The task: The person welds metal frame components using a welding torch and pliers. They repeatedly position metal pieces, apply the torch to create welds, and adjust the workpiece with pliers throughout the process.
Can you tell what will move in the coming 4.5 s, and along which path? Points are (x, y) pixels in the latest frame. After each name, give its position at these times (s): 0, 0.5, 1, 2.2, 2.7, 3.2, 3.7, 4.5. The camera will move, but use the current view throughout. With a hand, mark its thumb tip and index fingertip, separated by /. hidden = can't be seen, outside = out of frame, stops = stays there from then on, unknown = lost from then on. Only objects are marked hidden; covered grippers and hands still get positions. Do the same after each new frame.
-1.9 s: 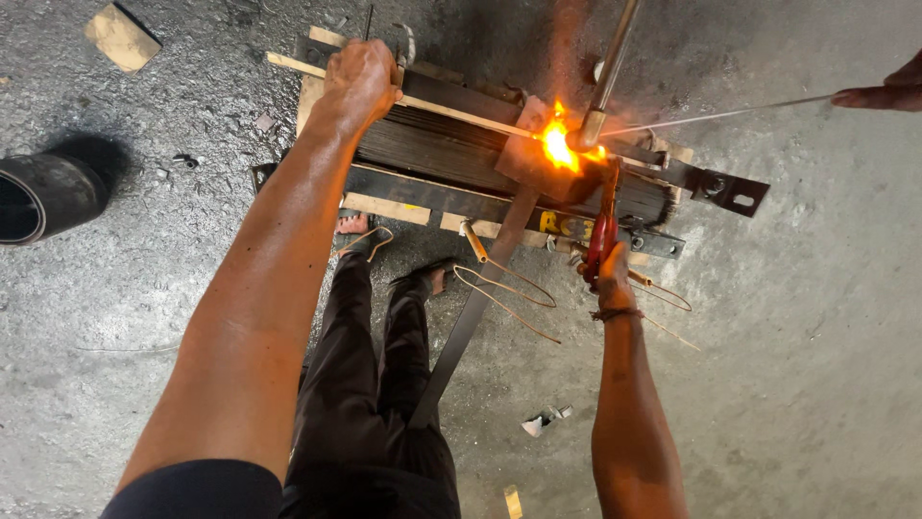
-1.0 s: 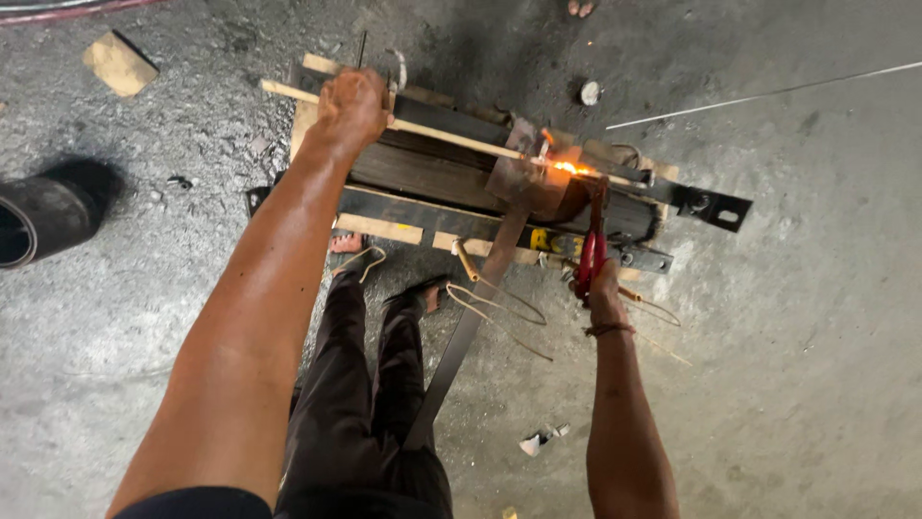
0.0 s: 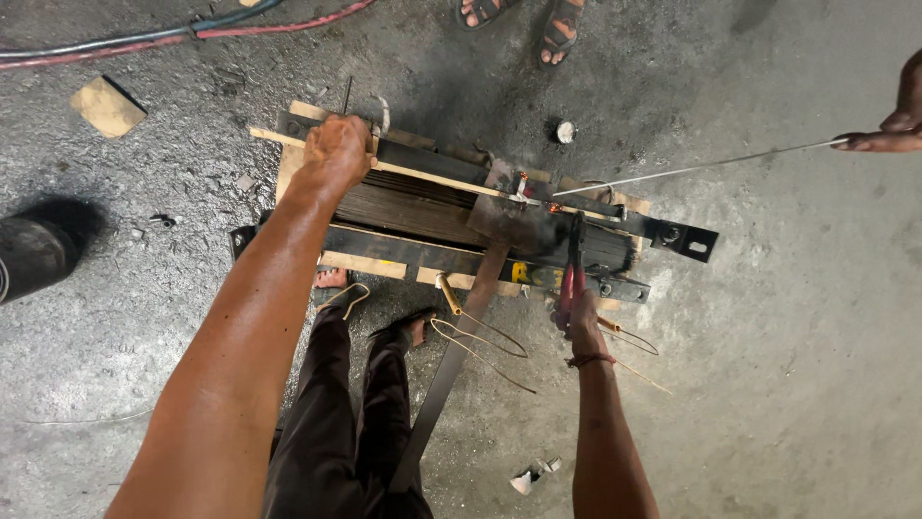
right hand: (588, 286)/(567, 275) (586, 288)/(559, 296) (587, 286)/(558, 293) (587, 290)/(562, 290) (586, 288)/(557, 292) (588, 287)/(556, 296) (585, 289)/(554, 302) (581, 290)/(554, 294)

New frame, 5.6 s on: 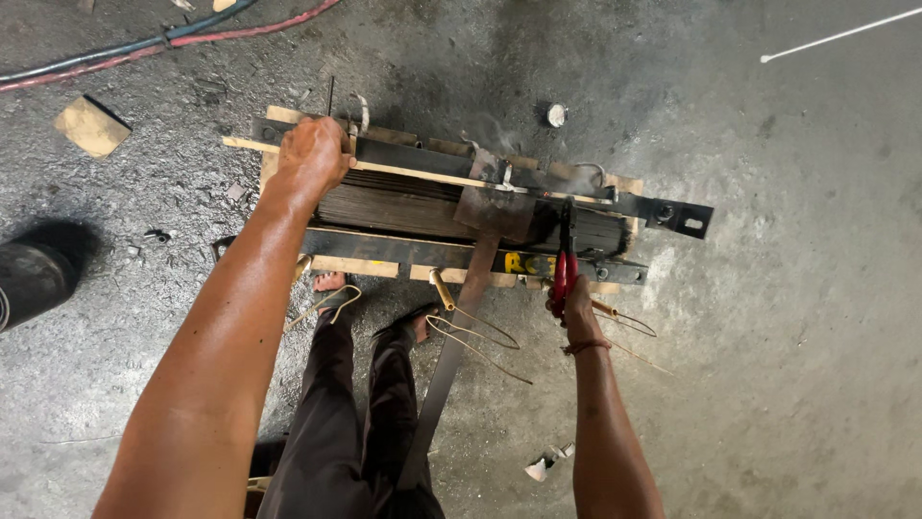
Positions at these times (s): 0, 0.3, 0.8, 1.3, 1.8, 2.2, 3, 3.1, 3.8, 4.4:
red-handled pliers: (565, 259) (565, 258) (566, 260) (564, 257) (564, 254) (563, 258) (550, 291) (540, 314) (476, 467) (480, 444)
right hand: (582, 274)/(552, 285) (579, 274)/(552, 283) (580, 275)/(551, 283) (580, 275)/(551, 284) (580, 274)/(550, 285) (581, 265)/(549, 277) (538, 323)/(531, 332) (531, 345)/(523, 353) (469, 477)/(465, 498) (472, 460)/(467, 479)

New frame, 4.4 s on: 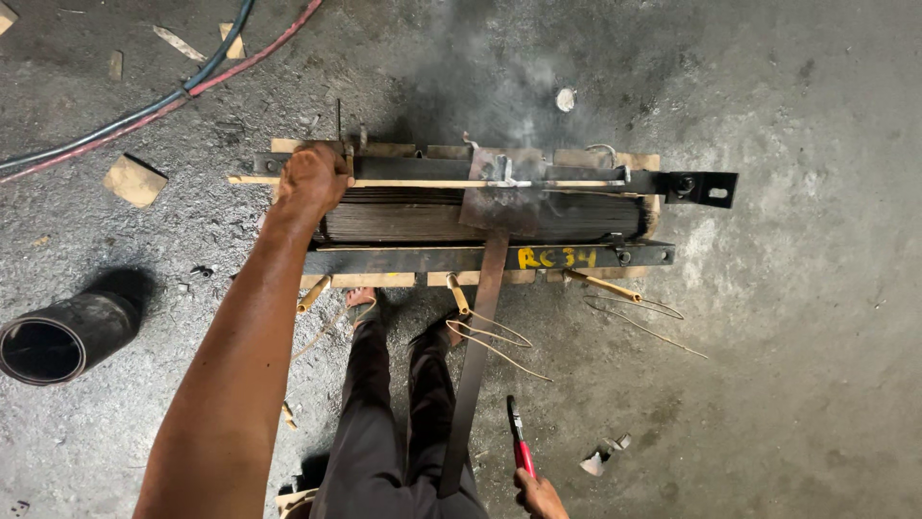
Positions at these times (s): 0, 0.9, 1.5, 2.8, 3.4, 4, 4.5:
red-handled pliers: (520, 444) (521, 440) (514, 447) (619, 371) (606, 282) (573, 266) (573, 271)
right hand: (513, 461)/(510, 480) (515, 459)/(513, 478) (508, 465)/(506, 484) (589, 389)/(585, 388) (608, 315)/(583, 325) (604, 289)/(565, 290) (604, 295)/(564, 298)

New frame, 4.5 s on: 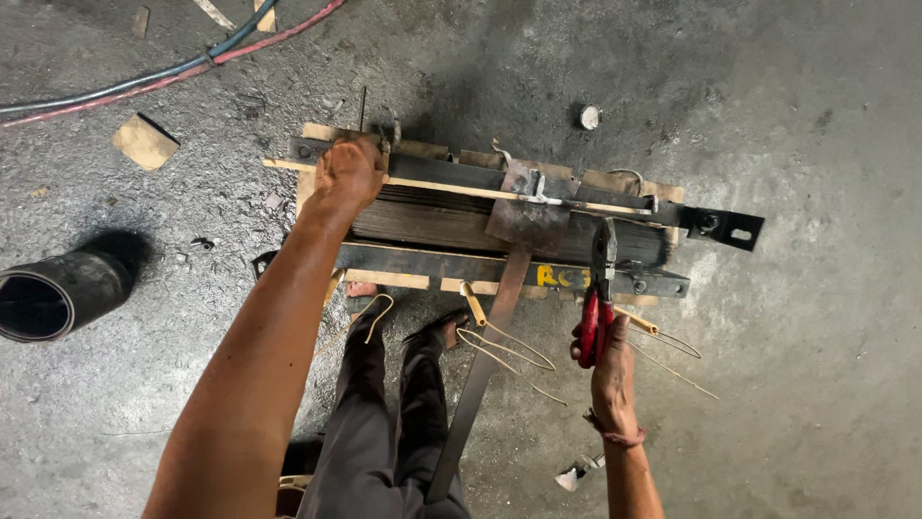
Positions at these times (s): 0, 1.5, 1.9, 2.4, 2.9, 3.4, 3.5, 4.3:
red-handled pliers: (598, 294) (576, 262) (606, 240) (549, 238) (555, 244) (589, 289) (603, 334) (509, 391)
right hand: (630, 322)/(583, 318) (604, 276)/(563, 300) (614, 273)/(578, 281) (575, 263)/(564, 265) (575, 261)/(572, 265) (593, 312)/(571, 324) (578, 351)/(574, 363) (470, 407)/(478, 412)

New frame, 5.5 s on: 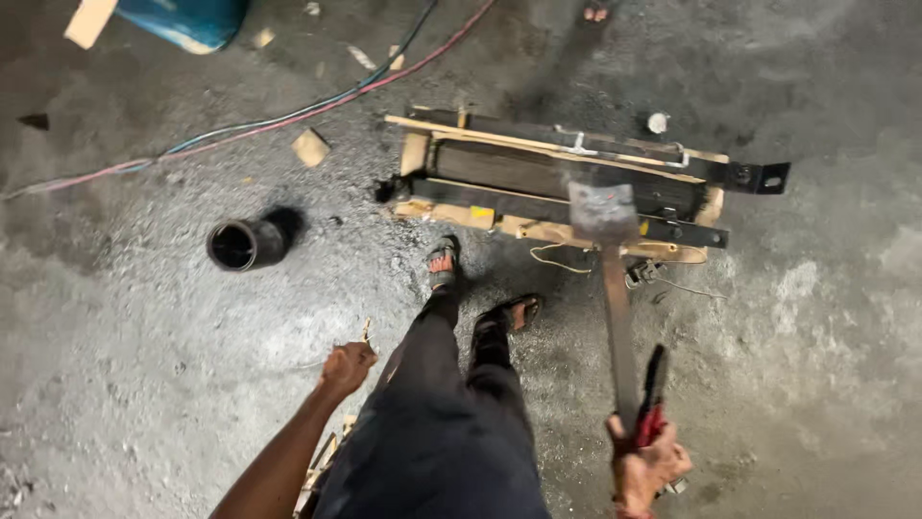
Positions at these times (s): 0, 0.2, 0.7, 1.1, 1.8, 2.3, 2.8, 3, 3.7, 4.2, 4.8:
red-handled pliers: (653, 404) (675, 399) (568, 336) (541, 333) (519, 316) (518, 298) (513, 297) (534, 297) (549, 294) (547, 288) (496, 293)
long-handled flat metal paddle: (617, 303) (636, 285) (524, 266) (507, 265) (492, 248) (483, 233) (488, 229) (510, 221) (526, 222) (519, 222) (490, 226)
left hand: (379, 359)/(373, 357) (354, 352)/(350, 350) (350, 309)/(348, 307) (303, 325)/(301, 323) (335, 329)/(335, 328) (340, 331)/(339, 332) (340, 332)/(338, 334) (336, 332)/(336, 333) (336, 320)/(336, 321) (360, 323)/(359, 322) (462, 365)/(453, 370)
right hand: (606, 423)/(651, 424) (622, 412)/(667, 422) (515, 358)/(550, 368) (499, 351)/(528, 361) (483, 341)/(515, 338) (484, 326)/(515, 323) (479, 315)/(508, 313) (500, 316)/(526, 317) (531, 316)/(556, 303) (532, 314)/(550, 300) (476, 311)/(502, 302)

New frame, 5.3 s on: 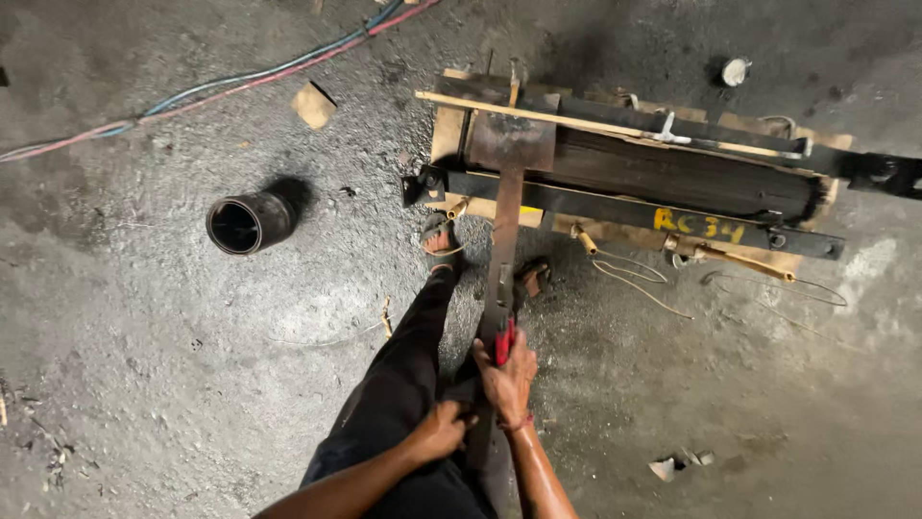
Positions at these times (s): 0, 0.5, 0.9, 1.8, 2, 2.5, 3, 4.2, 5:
red-handled pliers: (504, 329) (513, 318) (512, 314) (600, 213) (601, 153) (612, 59) (640, 41) (634, 45) (585, 171)
long-handled flat metal paddle: (504, 245) (517, 244) (520, 240) (528, 215) stops
left hand: (474, 417)/(472, 408) (482, 411)/(480, 402) (480, 394)/(471, 395) (468, 108)/(466, 108) (474, 100)/(473, 104) (486, 105)/(482, 108) (499, 115)/(488, 120) (499, 111)/(486, 113) (493, 114)/(478, 123)
right hand: (477, 344)/(507, 338) (481, 333)/(512, 326) (487, 329)/(516, 328) (580, 248)/(581, 269) (595, 186)/(616, 181) (698, 10)/outside (693, 54)/(708, 34) (648, 89)/(673, 93) (578, 205)/(578, 224)

